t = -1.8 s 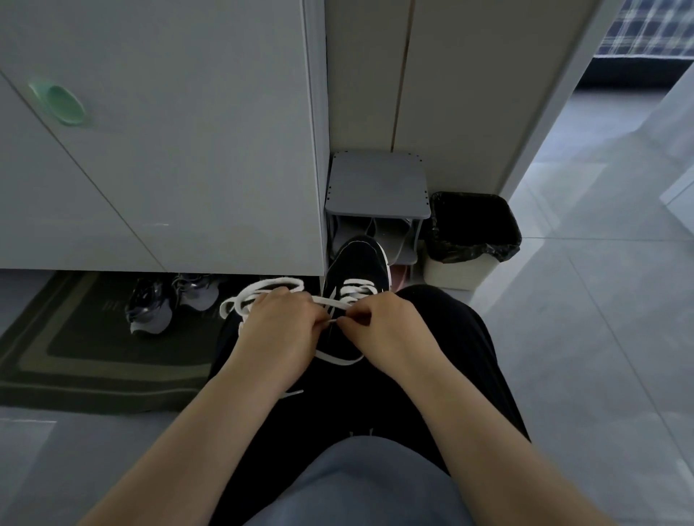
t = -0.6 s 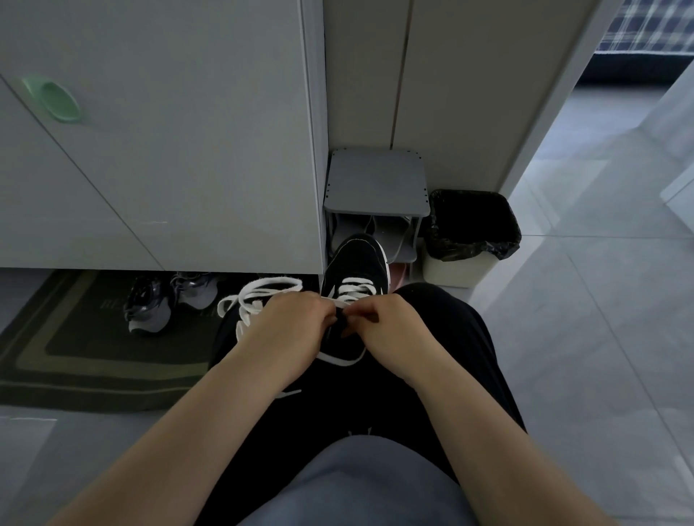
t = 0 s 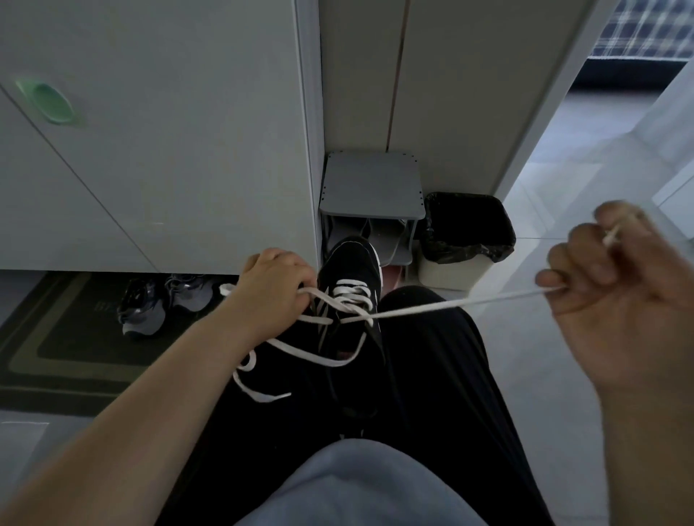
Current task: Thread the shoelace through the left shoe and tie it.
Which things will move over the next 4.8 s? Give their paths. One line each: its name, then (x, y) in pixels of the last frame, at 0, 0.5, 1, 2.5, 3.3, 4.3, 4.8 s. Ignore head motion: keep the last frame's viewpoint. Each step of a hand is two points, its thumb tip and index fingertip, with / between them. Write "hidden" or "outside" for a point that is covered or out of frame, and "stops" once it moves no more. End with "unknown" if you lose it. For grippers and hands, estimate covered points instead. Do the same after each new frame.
white shoelace: (345, 309) (327, 302) (341, 311) (358, 314) (354, 316) (356, 320) (367, 313)
left hand: (313, 283)/(318, 287) (289, 245)/(297, 257) (313, 293)/(316, 291) (315, 362)/(314, 359) (367, 343)/(368, 333) (285, 299)/(304, 310) (367, 321)/(369, 327)
right hand: (601, 221)/(614, 228) (363, 300)/(360, 311) (490, 298)/(502, 300) (438, 295)/(421, 261) (386, 325)/(374, 323) (434, 288)/(425, 292) (457, 277)/(456, 284)

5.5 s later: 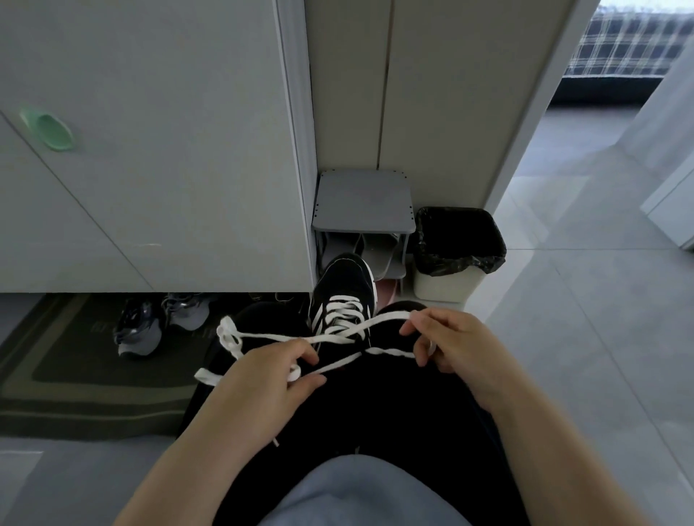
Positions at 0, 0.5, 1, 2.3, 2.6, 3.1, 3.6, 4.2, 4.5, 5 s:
white shoelace: (343, 334) (334, 337) (325, 340) (332, 326) (307, 420) (330, 338) (330, 329) (333, 325) (334, 325) (336, 333)
left hand: (328, 359)/(322, 345) (241, 304)/(245, 324) (275, 381)/(289, 376) (226, 271)/(248, 267) (383, 321)/(392, 288) (339, 392)/(351, 325) (319, 348)/(327, 350) (320, 346)/(324, 353) (298, 408)/(323, 369) (313, 310)/(314, 315)
right hand: (411, 311)/(398, 335) (354, 352)/(372, 348) (342, 371)/(340, 362) (425, 318)/(407, 322) (352, 328)/(332, 329) (336, 366)/(314, 364) (331, 342)/(329, 357) (324, 350)/(319, 350) (333, 352)/(322, 352) (530, 249)/(520, 254)

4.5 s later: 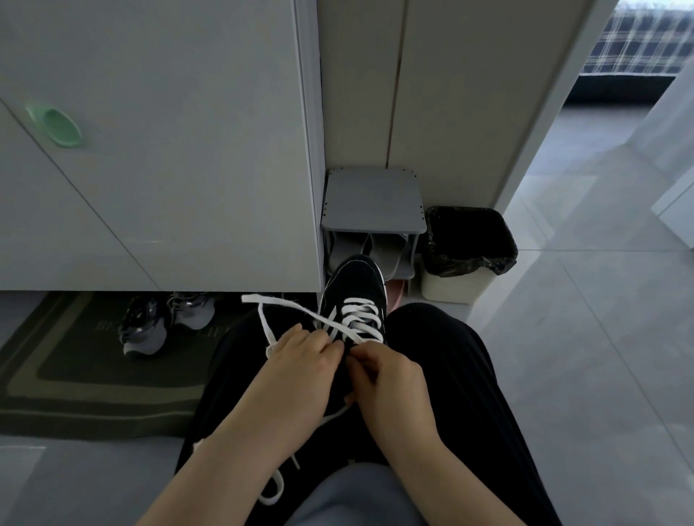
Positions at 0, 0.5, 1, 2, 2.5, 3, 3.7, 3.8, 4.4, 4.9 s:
white shoelace: (349, 330) (356, 340) (341, 338) (339, 343) (341, 348) (362, 344) stops
left hand: (312, 415)/(339, 375) (328, 314)/(328, 319) (312, 300)/(319, 313) (321, 341)/(318, 345) (327, 346)/(321, 331) (327, 449)/(340, 414) (350, 390)/(369, 378) (358, 393)/(366, 376) (367, 373)/(367, 365) (382, 403)/(381, 395)
right hand: (349, 358)/(338, 357) (571, 256)/(564, 262) (346, 348)/(342, 346) (349, 346)/(353, 345) (359, 351)/(356, 353) (430, 321)/(432, 302) (392, 349)/(383, 348) (388, 353)/(380, 353) (384, 359)/(375, 363) (392, 325)/(384, 307)

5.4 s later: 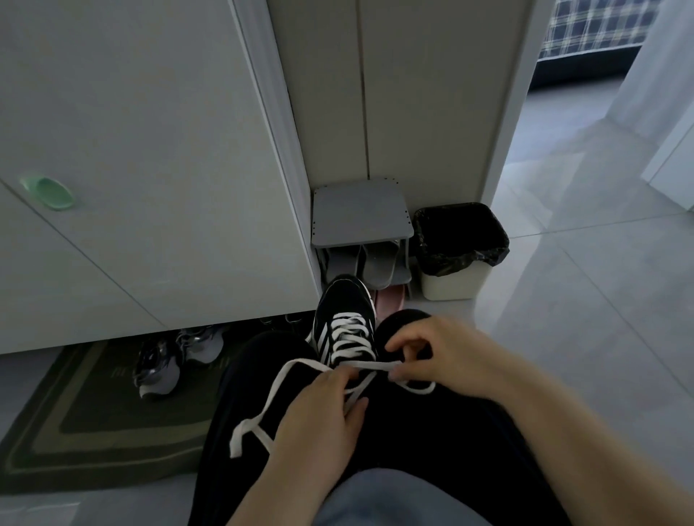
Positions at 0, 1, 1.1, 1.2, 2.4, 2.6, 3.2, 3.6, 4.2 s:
white shoelace: (354, 363) (349, 361) (349, 361) (350, 361) (338, 368) (312, 373) (342, 356) (343, 363) (333, 367)
left hand: (368, 378)/(364, 352) (346, 385)/(366, 389) (361, 386)/(367, 391) (373, 394)/(368, 411) (320, 354)/(316, 366) (327, 318)/(356, 322) (209, 309)/(217, 314) (198, 336)/(194, 349) (351, 366)/(352, 354)
right hand: (384, 374)/(383, 352) (402, 342)/(392, 347) (401, 340)/(397, 347) (399, 340)/(391, 340) (367, 397)/(359, 397) (278, 414)/(278, 368) (437, 348)/(420, 357) (419, 368)/(401, 373) (335, 361)/(332, 363)

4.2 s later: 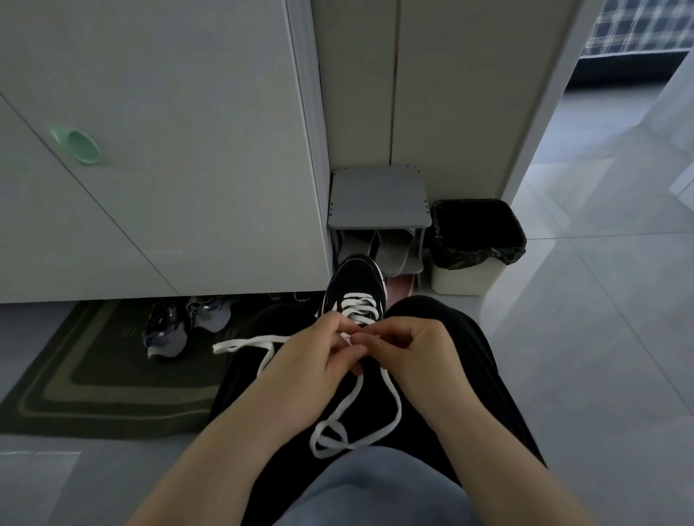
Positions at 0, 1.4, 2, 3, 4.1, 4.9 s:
white shoelace: (349, 341) (346, 336) (361, 341) (364, 344) stops
left hand: (368, 341)/(369, 330) (335, 357)/(342, 354) (321, 315)/(320, 338) (338, 336)/(342, 328) (338, 421)/(351, 402) (362, 383)/(374, 376)
right hand: (352, 335)/(349, 337) (348, 349)/(340, 350) (569, 272)/(581, 282) (488, 297)/(504, 323) (428, 375)/(416, 344) (368, 375)/(371, 361)

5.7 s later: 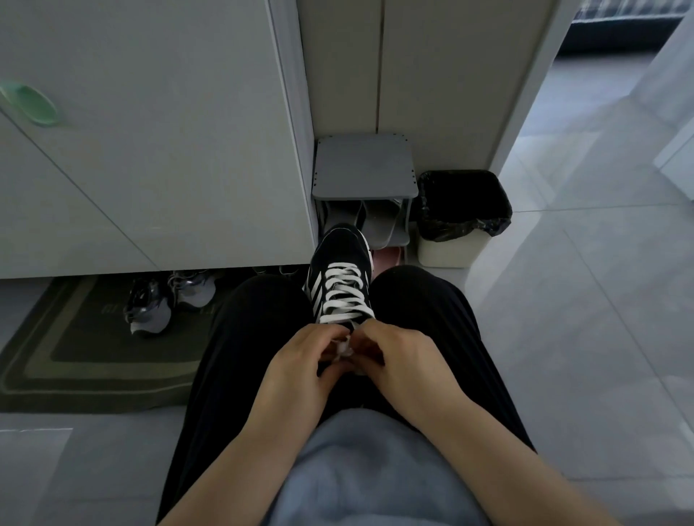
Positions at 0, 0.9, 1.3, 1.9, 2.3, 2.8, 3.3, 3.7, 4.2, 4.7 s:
left hand: (347, 358)/(356, 333) (358, 370)/(358, 381) (353, 348)/(350, 346) (337, 318)/(330, 313) (332, 300)/(333, 301) (331, 299)/(329, 304) (342, 289)/(334, 297) (351, 274)/(342, 282) (346, 264)/(342, 266) (340, 268)/(336, 272)
right hand: (345, 350)/(346, 344) (371, 367)/(365, 348) (366, 343)/(360, 342) (368, 314)/(366, 309) (358, 299)/(361, 297) (362, 297)/(367, 302) (357, 290)/(366, 296) (352, 276)/(364, 283) (362, 259)/(368, 266) (358, 251)/(361, 260)

